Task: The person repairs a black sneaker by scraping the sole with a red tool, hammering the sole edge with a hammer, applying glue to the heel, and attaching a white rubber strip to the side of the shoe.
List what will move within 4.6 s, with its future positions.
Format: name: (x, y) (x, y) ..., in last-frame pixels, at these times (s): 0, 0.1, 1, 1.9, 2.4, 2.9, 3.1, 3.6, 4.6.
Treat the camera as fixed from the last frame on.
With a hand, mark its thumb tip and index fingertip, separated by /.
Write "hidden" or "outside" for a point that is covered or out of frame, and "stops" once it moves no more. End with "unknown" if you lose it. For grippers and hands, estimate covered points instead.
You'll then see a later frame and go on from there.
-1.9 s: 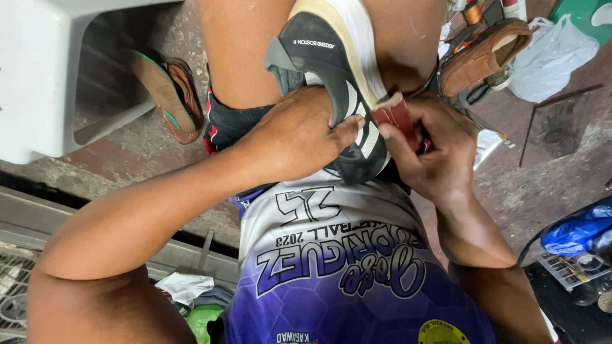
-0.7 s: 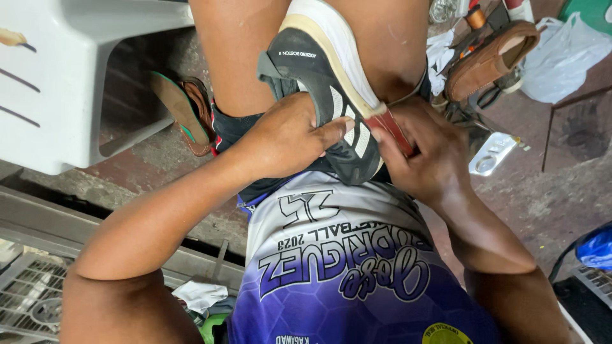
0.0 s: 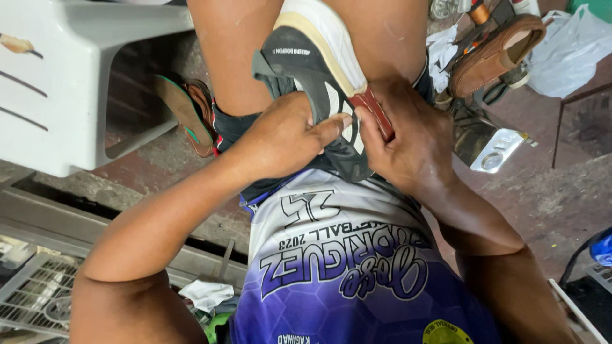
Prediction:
folded red sandpaper: (373, 113) (382, 123) (372, 106) (386, 131) (385, 69) (388, 119) (386, 116) (387, 112) (384, 122)
left hand: (346, 121)/(335, 125) (345, 122)/(337, 123) (345, 119)/(338, 124) (347, 125)/(332, 135) (348, 127)/(334, 133) (343, 127)/(334, 135) (342, 124)/(332, 129) (342, 122)/(336, 127) (341, 140)/(337, 133)
right hand: (366, 112)/(372, 97) (368, 115)/(374, 104) (368, 112)/(371, 87) (376, 126)/(384, 111) (373, 92)/(388, 73) (376, 133)/(387, 92) (376, 131)/(385, 94) (376, 126)/(383, 91) (369, 133)/(377, 105)

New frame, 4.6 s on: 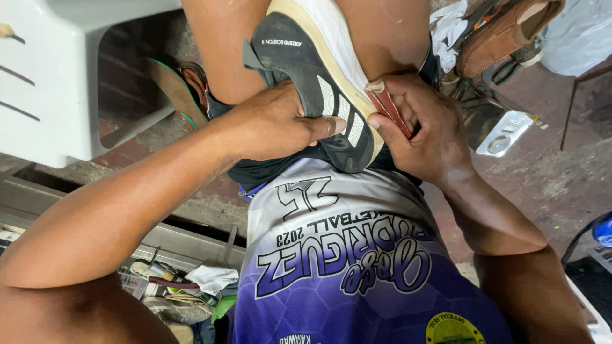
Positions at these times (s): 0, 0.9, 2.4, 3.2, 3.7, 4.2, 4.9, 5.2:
black sneaker with white sole: (319, 82) (319, 82) (321, 85) (230, 68) (219, 71) (275, 77) (312, 97) (314, 96)
folded red sandpaper: (388, 107) (393, 114) (395, 71) (447, 102) (428, 87) (428, 87) (428, 87) hidden
hammer with wooden handle: hidden hidden hidden hidden hidden hidden (478, 171) (428, 173)
left hand: (341, 128)/(338, 119) (333, 132)/(325, 124) (337, 126)/(304, 137) (195, 91)/(201, 72) (207, 127)/(215, 94) (277, 111)/(281, 118) (317, 132)/(319, 130) (318, 133)/(327, 129)
right hand: (371, 119)/(380, 89) (367, 131)/(386, 101) (345, 94)/(368, 33) (451, 73)/(445, 70) (423, 108)/(427, 118) (416, 114)/(414, 117) (460, 170)/(458, 153) (399, 180)/(413, 159)

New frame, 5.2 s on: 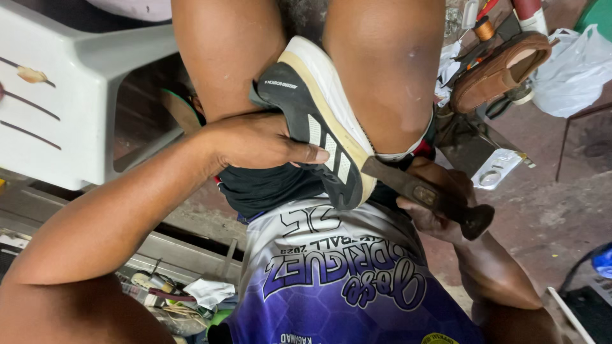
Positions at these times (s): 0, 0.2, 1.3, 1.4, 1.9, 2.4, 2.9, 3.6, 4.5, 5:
black sneaker with white sole: (318, 122) (314, 120) (318, 112) (313, 115) (318, 116) (315, 118) (320, 118) (330, 118) (327, 40) (333, 44)
hammer with wooden handle: (426, 196) (408, 174) (425, 192) (421, 191) (408, 164) (378, 132) (428, 82) (448, 80) (534, 80) (512, 87)
left hand: (322, 157)/(330, 151) (322, 157)/(332, 151) (326, 156)/(337, 142) (325, 157)/(336, 142) (325, 163)/(334, 147) (324, 158)/(335, 146) (334, 162)/(333, 155) (349, 185)/(313, 179) (342, 138)/(330, 132) (408, 128)/(372, 118)
right hand: (398, 202)/(412, 182) (380, 179)/(390, 163) (395, 190)/(411, 176) (393, 189)/(409, 173) (375, 165)/(386, 152) (352, 137)/(361, 128) (362, 127)/(380, 87) (359, 119)/(392, 68) (420, 95)/(451, 100) (453, 110)/(455, 81)

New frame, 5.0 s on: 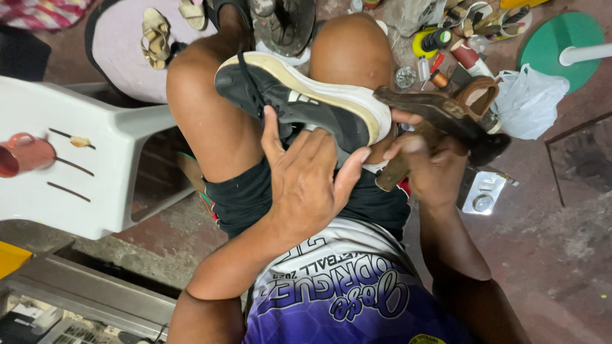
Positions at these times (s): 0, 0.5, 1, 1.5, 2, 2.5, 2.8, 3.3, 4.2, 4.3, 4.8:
black sneaker with white sole: (304, 99) (307, 100) (304, 102) (308, 123) (307, 121) (307, 124) (309, 123) (305, 126) (299, 128) (302, 127) (317, 134)
hammer with wooden handle: (442, 119) (436, 178) (441, 146) (438, 198) (421, 198) (443, 186) (424, 192) (419, 153) (383, 160) (382, 151) (408, 148)
left hand: (365, 152)/(339, 147) (365, 155)/(342, 155) (357, 160)/(340, 156) (361, 182)/(348, 163) (355, 181)/(348, 163) (353, 185)/(350, 166) (352, 183)/(349, 167) (355, 188)/(348, 167) (345, 191)/(339, 172) (346, 192)/(339, 172) (360, 203)/(346, 188)
right hand: (402, 139)/(404, 120) (393, 173)/(420, 156) (396, 155)/(407, 148) (393, 201)/(420, 174) (378, 194)/(404, 183) (397, 192)/(414, 177) (380, 190)/(402, 177) (375, 167)/(389, 163) (344, 165)/(358, 158) (347, 161)/(364, 155) (356, 182)/(378, 132)

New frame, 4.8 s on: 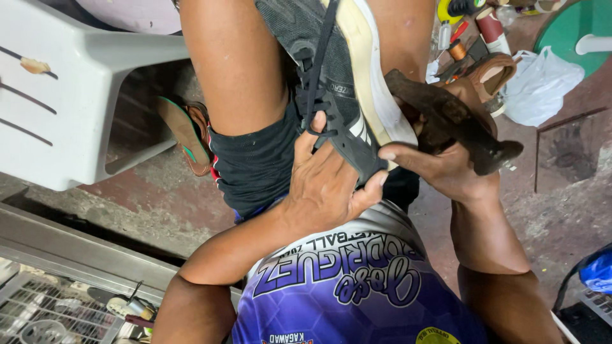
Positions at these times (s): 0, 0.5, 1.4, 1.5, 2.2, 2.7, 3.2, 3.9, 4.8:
black sneaker with white sole: (342, 88) (336, 81) (331, 79) (331, 79) (322, 72) (329, 68) (327, 62) (336, 74) (348, 73)
hammer with wooden handle: (449, 117) (424, 117) (407, 86) (406, 86) (409, 150) (409, 143) (417, 129) (441, 72) (432, 62)
left hand: (382, 174)/(369, 156) (363, 161)/(337, 117) (345, 144)/(344, 124) (343, 140)/(343, 124) (330, 130)/(334, 125) (334, 128)/(341, 123) (339, 125)/(346, 118) (344, 136)/(346, 127) (357, 148)/(360, 120)
right hand: (381, 151)/(415, 94) (371, 142)/(405, 99) (351, 114)/(392, 87) (350, 113)/(390, 86) (362, 142)/(396, 136) (357, 135)/(394, 127) (368, 125)/(396, 116) (371, 98)/(412, 64) (360, 79)/(412, 61)

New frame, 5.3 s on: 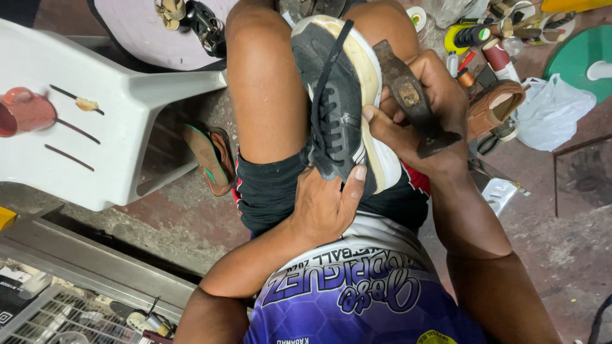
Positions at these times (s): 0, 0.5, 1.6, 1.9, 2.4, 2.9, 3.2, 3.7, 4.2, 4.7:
black sneaker with white sole: (344, 105) (332, 102) (323, 98) (325, 121) (321, 139) (324, 139) (320, 136) (318, 139) (318, 150) (334, 138)
hammer with wooden handle: (409, 97) (423, 135) (389, 50) (424, 104) (423, 155) (405, 153) (420, 144) (400, 142) (408, 124) (459, 84)
left hand: (360, 172)/(362, 154) (366, 167)/(354, 165) (353, 157)/(342, 158) (333, 208)/(321, 196) (337, 127)/(332, 60) (340, 124)/(334, 72) (329, 119)/(326, 65) (326, 114)/(329, 74) (327, 124)/(333, 80) (300, 121)/(284, 75)
right hand: (365, 106)/(398, 102) (384, 132)/(404, 124) (339, 56)/(375, 71) (383, 102)/(403, 104) (375, 149)/(405, 141) (366, 140)/(401, 129) (372, 141)/(404, 131) (363, 138)/(378, 118) (363, 126)/(372, 106) (424, 88)/(460, 82)

